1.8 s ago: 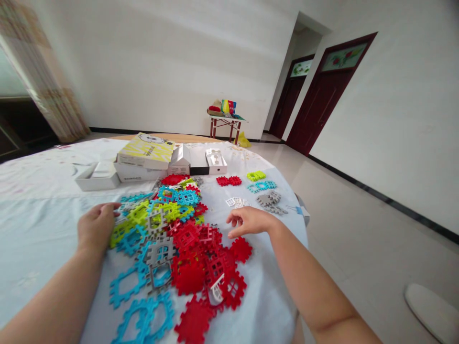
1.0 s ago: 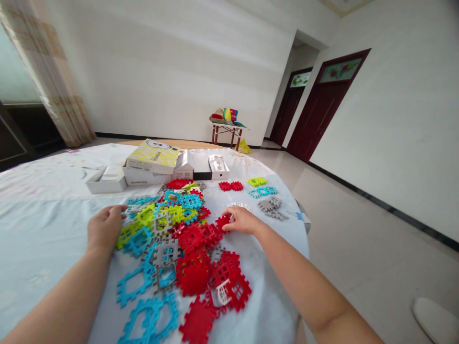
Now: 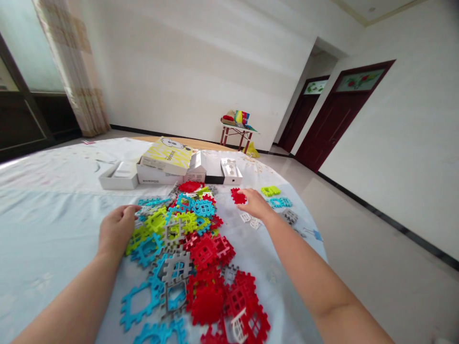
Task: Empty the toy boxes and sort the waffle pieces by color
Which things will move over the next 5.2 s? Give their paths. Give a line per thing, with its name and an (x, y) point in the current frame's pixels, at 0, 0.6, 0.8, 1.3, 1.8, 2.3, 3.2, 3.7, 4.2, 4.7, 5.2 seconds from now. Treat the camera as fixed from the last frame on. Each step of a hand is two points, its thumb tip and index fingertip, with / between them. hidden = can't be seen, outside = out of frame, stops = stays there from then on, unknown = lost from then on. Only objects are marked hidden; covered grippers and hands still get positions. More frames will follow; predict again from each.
blue lattice waffle piece: (204, 207) (204, 207) (204, 207) (215, 203) (216, 212) (268, 196) hidden hidden hidden hidden hidden
left hand: (133, 209)/(140, 209) (134, 210)/(141, 209) (134, 210)/(141, 209) (134, 209)/(140, 209) (134, 209)/(140, 209) (134, 209)/(139, 209) (133, 210)/(139, 209) (134, 209)/(140, 209) (135, 209)/(140, 209) (134, 209)/(140, 209) (164, 202)/(166, 199)
right hand: (238, 207)/(236, 196) (231, 201)/(230, 194) (219, 214)/(213, 204) (225, 201)/(219, 199) (225, 208)/(221, 202) (274, 191)/(270, 189) (257, 197)/(253, 194) (277, 204)/(272, 202) (266, 202)/(262, 198) (242, 225)/(236, 223) (258, 219)/(252, 219)

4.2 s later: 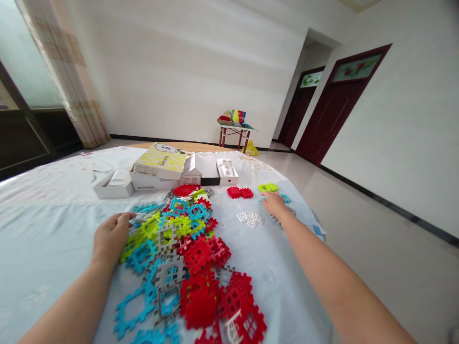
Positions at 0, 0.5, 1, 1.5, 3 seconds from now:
left hand: (128, 217)/(135, 216) (127, 217)/(134, 216) (155, 208)/(157, 204) (209, 196)/(211, 192) (219, 196)/(213, 194)
right hand: (262, 200)/(259, 196) (237, 225)/(231, 224) (254, 218)/(248, 218) stops

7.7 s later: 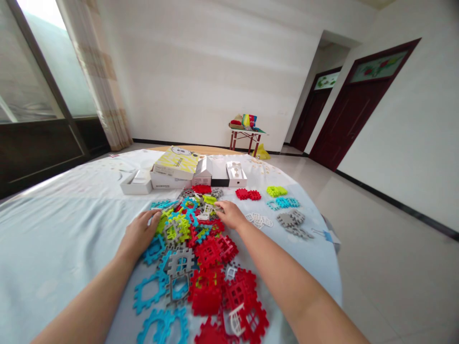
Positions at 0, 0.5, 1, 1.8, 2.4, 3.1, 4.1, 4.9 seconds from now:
lime green waffle piece: hidden hidden (212, 203) (214, 202) (213, 199) (242, 207) (279, 184) (279, 189)
left hand: (161, 215)/(163, 212) (161, 213)/(163, 211) (161, 214)/(162, 212) (215, 203)/(215, 200) (217, 197)/(212, 200) (248, 207)/(241, 206) (228, 224)/(224, 220) (200, 202)/(196, 199)
right hand: (217, 214)/(212, 206) (226, 210)/(220, 210) (260, 209)/(256, 205) (247, 229)/(243, 230) (247, 229)/(243, 229) (242, 220)/(248, 202) (280, 189)/(283, 183) (242, 208)/(239, 203)

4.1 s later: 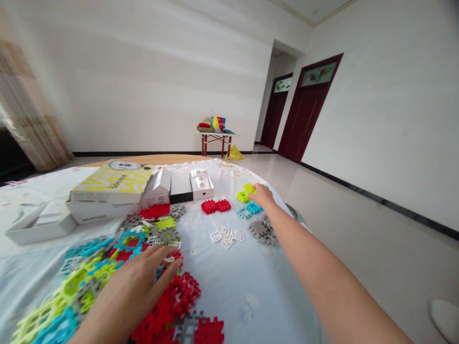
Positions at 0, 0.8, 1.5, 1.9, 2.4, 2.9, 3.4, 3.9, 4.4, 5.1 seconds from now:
blue frame waffle piece: (133, 262) (133, 262) (136, 256) (146, 245) (208, 208) (243, 203) (246, 212) stops
left hand: (181, 264)/(180, 255) (133, 245)/(134, 236) (144, 266)/(146, 246) (149, 261)/(150, 227) (212, 217)/(206, 200) (248, 207)/(241, 198) (243, 202)/(234, 197) (158, 237)/(156, 235) (167, 243)/(171, 241) (171, 237)/(164, 238)
right hand: (250, 195)/(252, 187) (206, 230)/(203, 223) (173, 259)/(170, 254) (183, 260)/(180, 254) (215, 255)/(210, 253) (217, 257)/(211, 256) (214, 258)/(209, 256) (215, 260)/(211, 259) (215, 259)/(211, 257) (220, 260)/(216, 254)

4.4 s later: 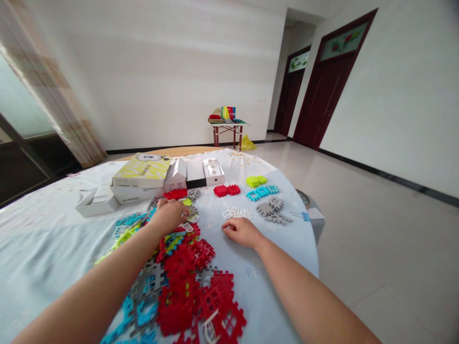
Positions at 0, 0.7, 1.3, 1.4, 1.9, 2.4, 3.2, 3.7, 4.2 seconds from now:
gray waffle piece: (190, 212) (190, 217) (208, 204) (227, 198) (269, 205) (265, 209) stops
small white window piece: hidden (201, 224) (201, 224) (201, 224) (201, 224) (201, 224) (201, 224) (202, 226) (226, 214)
left hand: (186, 217)/(189, 217) (188, 213)/(183, 214) (212, 210)/(204, 202) (229, 206)/(219, 198) (272, 207)/(260, 199) (187, 193)/(186, 194) (113, 225)/(115, 225) stops
right hand: (225, 232)/(222, 230) (229, 232)/(226, 228) (236, 229)/(231, 228) (236, 228)/(231, 227) (236, 229)/(236, 230) (239, 219)/(233, 216) (221, 217)/(220, 210) (204, 231)/(201, 227) (224, 213)/(221, 208)

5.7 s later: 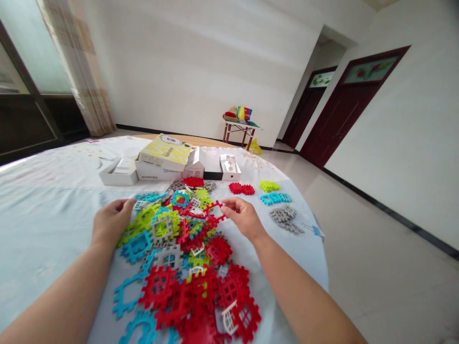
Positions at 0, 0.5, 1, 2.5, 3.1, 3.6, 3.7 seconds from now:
red frame waffle piece: (215, 212) (250, 183) (247, 188) stops
red window waffle piece: hidden hidden (200, 219) (205, 216) (212, 216) (224, 189) (222, 189)
right hand: (222, 209)/(222, 204) (255, 182)/(254, 180) (251, 186)/(248, 184) (221, 221)/(214, 222) (212, 223)/(214, 213) (219, 192)/(226, 190) (218, 191)/(225, 189)

